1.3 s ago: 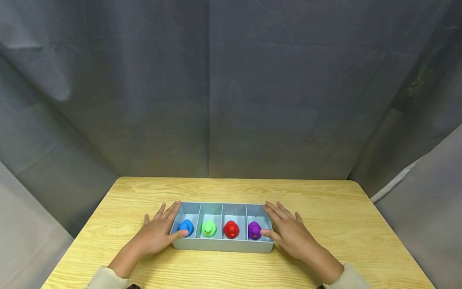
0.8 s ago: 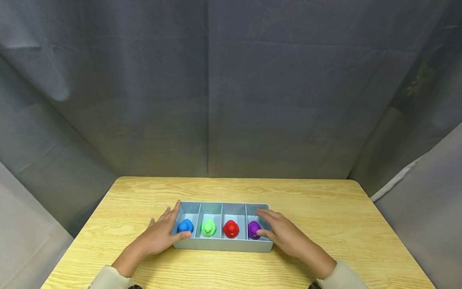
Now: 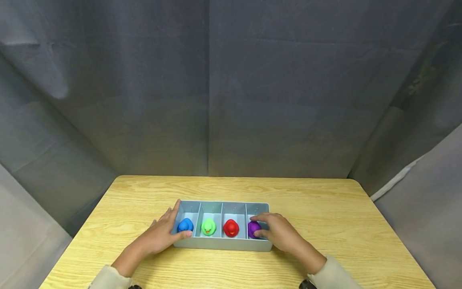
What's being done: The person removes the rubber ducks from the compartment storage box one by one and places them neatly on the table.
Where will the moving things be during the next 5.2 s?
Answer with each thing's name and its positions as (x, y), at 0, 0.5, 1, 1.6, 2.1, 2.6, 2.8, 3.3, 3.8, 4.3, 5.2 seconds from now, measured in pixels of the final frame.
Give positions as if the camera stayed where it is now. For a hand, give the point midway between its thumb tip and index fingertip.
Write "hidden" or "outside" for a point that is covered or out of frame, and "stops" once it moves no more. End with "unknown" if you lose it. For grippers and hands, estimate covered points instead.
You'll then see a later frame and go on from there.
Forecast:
purple rubber duck: (254, 230) (255, 229) (255, 228) (258, 224) (261, 219) (268, 215) (271, 214) (280, 215) (283, 218) (283, 224) (284, 226)
right hand: (259, 224) (259, 226) (261, 222) (263, 219) (268, 214) (274, 210) (277, 209) (285, 210) (288, 215) (289, 220) (290, 222)

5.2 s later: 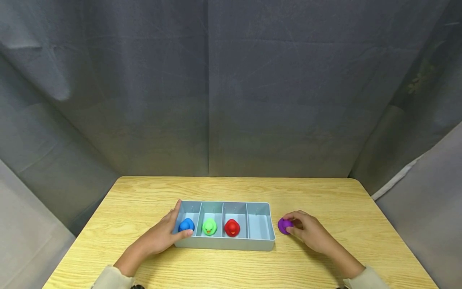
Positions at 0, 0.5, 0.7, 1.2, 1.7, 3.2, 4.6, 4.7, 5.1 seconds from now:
right hand: (290, 222) (290, 216) (288, 214) (280, 211) (267, 211) (242, 218) (238, 223) stops

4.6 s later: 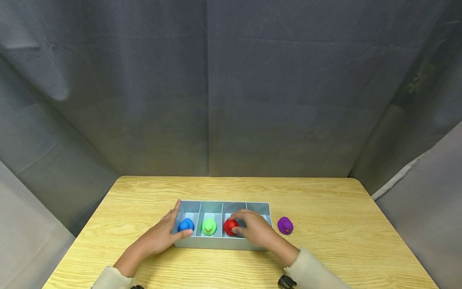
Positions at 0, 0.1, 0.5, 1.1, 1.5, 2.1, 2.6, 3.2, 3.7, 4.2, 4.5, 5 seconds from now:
red rubber duck: (231, 227) (231, 226) (232, 225) (235, 218) (239, 215) (243, 213) (249, 213) (250, 215) (256, 215) (264, 213) (269, 212) (277, 213)
right hand: (238, 222) (238, 222) (238, 220) (242, 215) (246, 213) (249, 212) (253, 212) (254, 215) (260, 213) (268, 213) (273, 212) (280, 211)

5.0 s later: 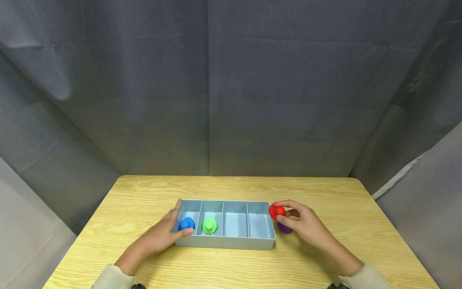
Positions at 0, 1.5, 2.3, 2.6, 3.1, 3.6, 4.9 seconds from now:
red rubber duck: (277, 212) (300, 217) (302, 223) stops
right hand: (280, 210) (301, 214) (305, 221) (306, 222) (306, 222) (306, 218) (295, 210)

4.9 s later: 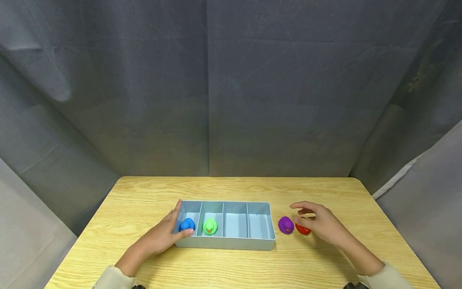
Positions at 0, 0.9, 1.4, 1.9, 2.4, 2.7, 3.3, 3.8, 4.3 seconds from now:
right hand: (295, 211) (274, 211) (260, 215) (251, 216) (241, 215) (235, 215) (224, 217) (219, 220) (215, 222)

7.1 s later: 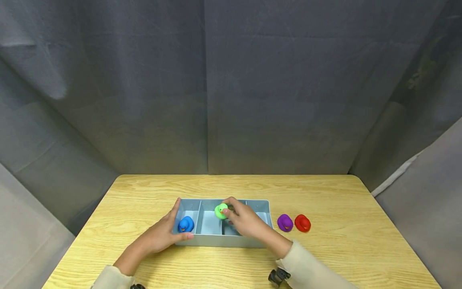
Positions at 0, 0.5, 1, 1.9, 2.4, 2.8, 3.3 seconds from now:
green rubber duck: (222, 211) (228, 212) (237, 212) (256, 212) (269, 211) (280, 212) (294, 213)
right hand: (229, 206) (234, 207) (239, 211) (258, 210) (271, 209) (282, 209) (296, 208)

